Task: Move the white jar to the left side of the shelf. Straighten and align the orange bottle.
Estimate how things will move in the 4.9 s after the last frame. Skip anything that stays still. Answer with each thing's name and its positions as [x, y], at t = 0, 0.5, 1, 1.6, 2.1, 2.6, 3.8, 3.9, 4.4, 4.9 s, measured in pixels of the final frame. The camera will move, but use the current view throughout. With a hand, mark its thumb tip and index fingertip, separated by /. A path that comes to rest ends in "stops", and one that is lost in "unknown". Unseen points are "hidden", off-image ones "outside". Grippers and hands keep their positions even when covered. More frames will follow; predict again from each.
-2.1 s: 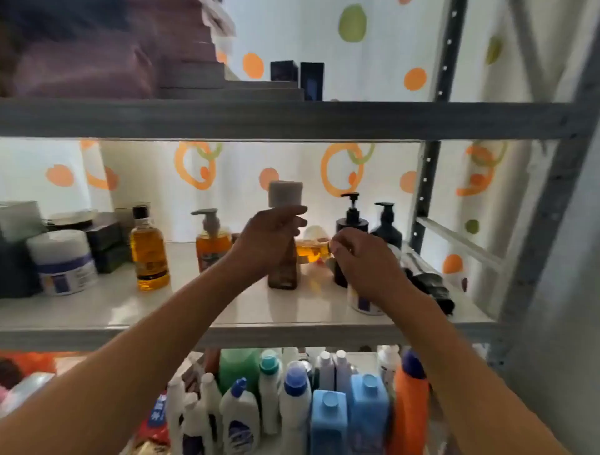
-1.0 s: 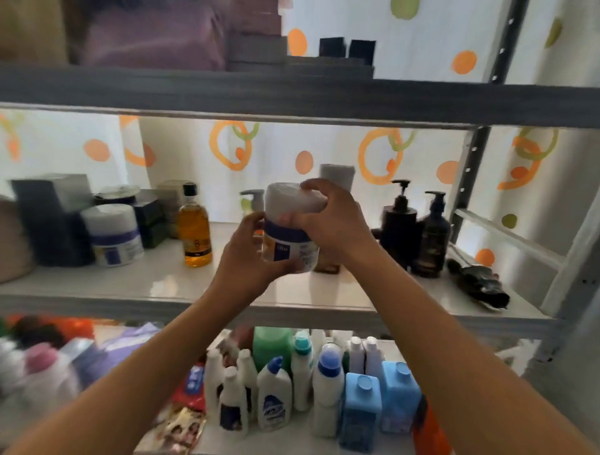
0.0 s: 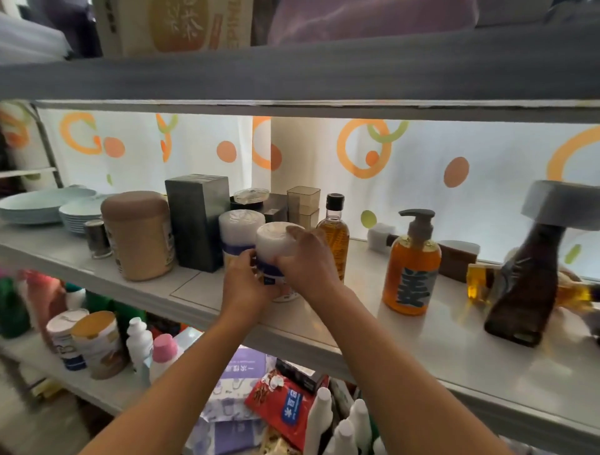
amber bottle with black cap: [534, 289] [534, 289] [534, 289] [534, 289] [534, 289] [535, 287] [500, 282] [505, 276] [497, 268] [505, 262]
brown spray bottle with wrapped head: [534, 272] [534, 272] [534, 272] [534, 272] [534, 272] [534, 272] [543, 281] [544, 281] [536, 274] [557, 280]
left hand: [288, 278]/[265, 253] [291, 275]/[271, 259] [389, 262]/[365, 218] [548, 295]/[545, 244] [490, 299]/[488, 267] [474, 276]/[491, 260] [492, 312]/[488, 295] [496, 307]/[491, 284] [526, 293]/[495, 258] [559, 293]/[492, 239]
right hand: [272, 260]/[286, 229] [281, 254]/[287, 229] [382, 255]/[385, 230] outside outside/[597, 258] outside [554, 296]/[544, 289] [539, 310]/[546, 309] [517, 290]/[520, 308] [552, 252]/[493, 287]

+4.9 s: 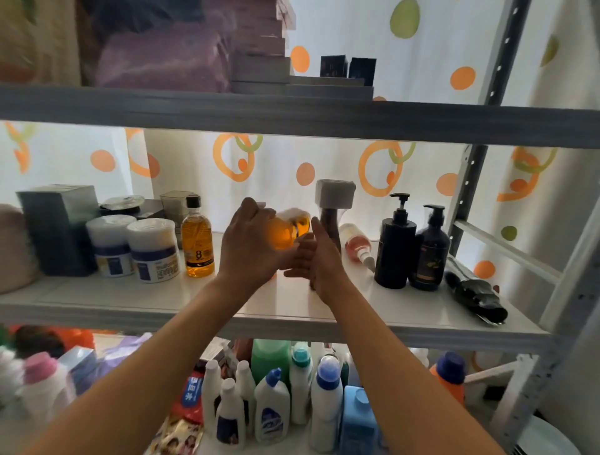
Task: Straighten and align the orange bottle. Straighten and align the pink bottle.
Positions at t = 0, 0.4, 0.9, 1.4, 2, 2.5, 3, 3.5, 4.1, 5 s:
amber bottle with black cap: [286, 229] [222, 222] [210, 260] [216, 261] [218, 271] stops
pinkish-amber pump bottle: [356, 245] [356, 245] [356, 245] [356, 245] [356, 245] [356, 245] [358, 239] [353, 242] [359, 249] [335, 270]
left hand: [303, 241]/[274, 215] [246, 242]/[198, 221] [228, 262]/[196, 260] [232, 267]/[194, 262] [295, 245]/[293, 239] [336, 275]/[345, 261] [336, 265]/[343, 250] [333, 274]/[343, 267] [330, 281]/[337, 279] [346, 278]/[320, 254]
right hand: [309, 220]/[285, 246] [235, 217]/[237, 237] [222, 256]/[221, 275] [230, 264]/[229, 268] [316, 237]/[305, 250] [365, 252]/[367, 243] [356, 257]/[360, 245] [356, 265]/[361, 253] [356, 255]/[370, 254] [326, 205]/[332, 208]

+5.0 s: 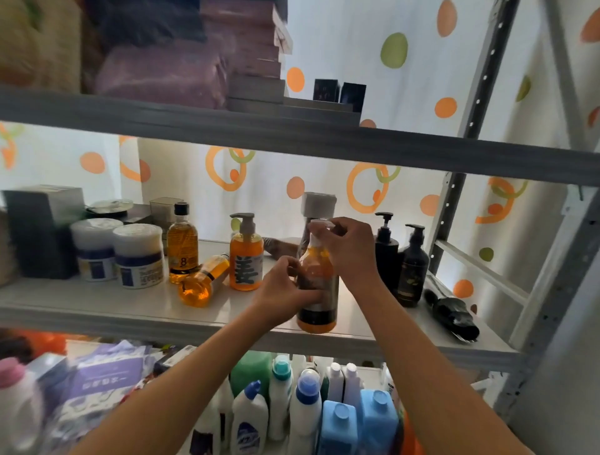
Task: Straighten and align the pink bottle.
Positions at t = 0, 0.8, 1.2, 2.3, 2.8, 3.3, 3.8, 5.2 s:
pinkish-amber pump bottle: [318, 283] [270, 299] [265, 295] [273, 282] stops
brown spray bottle with wrapped head: [280, 249] [280, 249] [280, 249] [280, 249] [289, 247] [296, 245] [325, 268] [344, 291]
left hand: [328, 291]/[304, 267] [278, 269]/[258, 283] [275, 275]/[263, 283] [304, 248]/[307, 239] [301, 242]/[297, 230] [312, 233]/[317, 219] [317, 229]/[325, 234] [356, 265]/[360, 263]
right hand: [312, 220]/[318, 223] [284, 299]/[278, 296] [274, 294]/[272, 288] [330, 240]/[325, 237] unknown

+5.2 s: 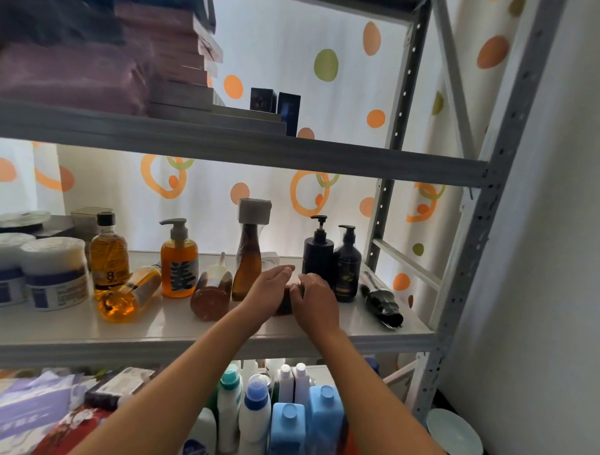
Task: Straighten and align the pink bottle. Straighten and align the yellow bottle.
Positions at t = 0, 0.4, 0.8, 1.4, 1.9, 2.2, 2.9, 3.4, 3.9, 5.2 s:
amber bottle with black cap: [129, 294] [129, 294] [129, 294] [129, 294] [129, 294] [129, 294] [132, 281] [105, 285] [118, 273] [118, 254]
left hand: [289, 266]/[296, 264] [328, 273]/[333, 267] [333, 282]/[336, 276] [286, 266]/[285, 254] [156, 268]/[149, 244] [129, 279]/[118, 261] [146, 294]/[120, 287] [109, 296]/[81, 296] [112, 301]/[98, 291] [136, 299]/[100, 272]
right hand: [296, 282]/[299, 275] [361, 280]/[367, 276] [369, 292]/[372, 291] [308, 278]/[304, 269] [163, 284]/[158, 274] [140, 290]/[132, 278] [146, 294]/[140, 287] [123, 284]/[123, 298] [102, 263]/[116, 269] [98, 252]/[129, 234]

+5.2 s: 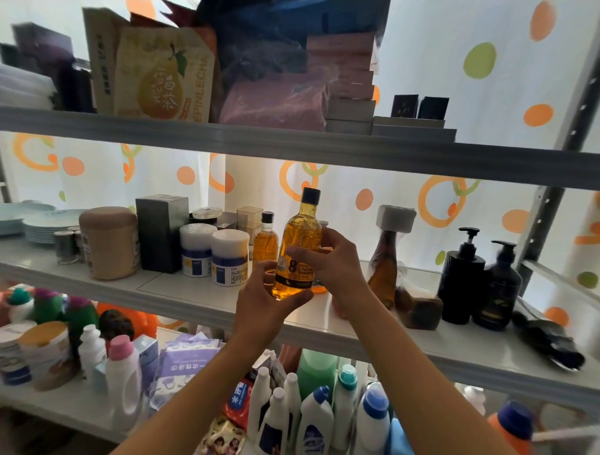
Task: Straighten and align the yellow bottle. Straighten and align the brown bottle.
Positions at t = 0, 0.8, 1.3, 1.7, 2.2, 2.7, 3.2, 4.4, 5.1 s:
amber bottle with black cap: [299, 250] [288, 262] [288, 253] stops
pinkish-amber pump bottle: [349, 292] [349, 292] [349, 292] [349, 292] [349, 292] [352, 290] [351, 283] [350, 266] [356, 280]
left hand: [311, 290]/[281, 262] [295, 291]/[280, 277] [288, 277]/[281, 275] [285, 274]/[284, 276] [321, 279]/[316, 277] [357, 292]/[341, 297] [365, 301]/[346, 295] [365, 303]/[335, 277] [360, 307]/[345, 280]
right hand: [288, 246]/[304, 233] [276, 264]/[297, 249] [277, 257]/[302, 243] [291, 257]/[299, 253] [341, 263]/[343, 270] [357, 280]/[366, 296] [359, 285]/[361, 294] [340, 287]/[356, 277] [351, 277]/[352, 275]

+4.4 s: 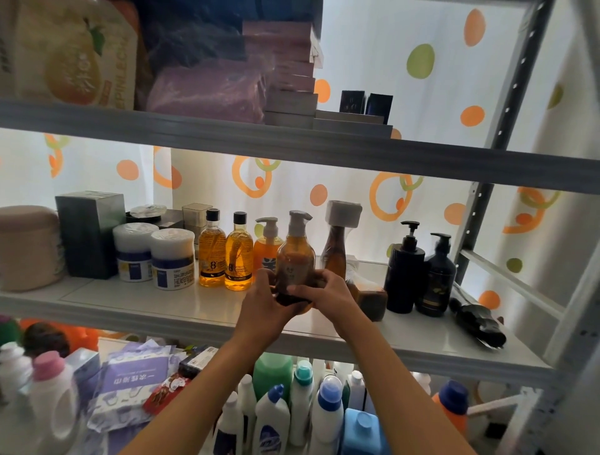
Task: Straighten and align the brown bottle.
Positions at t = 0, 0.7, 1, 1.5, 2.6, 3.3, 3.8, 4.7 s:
pinkish-amber pump bottle: [295, 264] [301, 278] [302, 273] [299, 274] [299, 257] [302, 260] stops
left hand: [310, 300]/[280, 276] [305, 304]/[292, 278] [308, 309]/[287, 288] [308, 304]/[290, 290] [300, 280]/[294, 284] [312, 285]/[312, 279] [353, 286]/[361, 285] [363, 294]/[358, 293]
right hand: [286, 285]/[304, 273] [295, 274]/[299, 272] [287, 276]/[318, 263] [287, 277]/[312, 266] [300, 269]/[304, 270] [323, 275]/[319, 277] [389, 291]/[388, 295] [373, 298]/[378, 301]

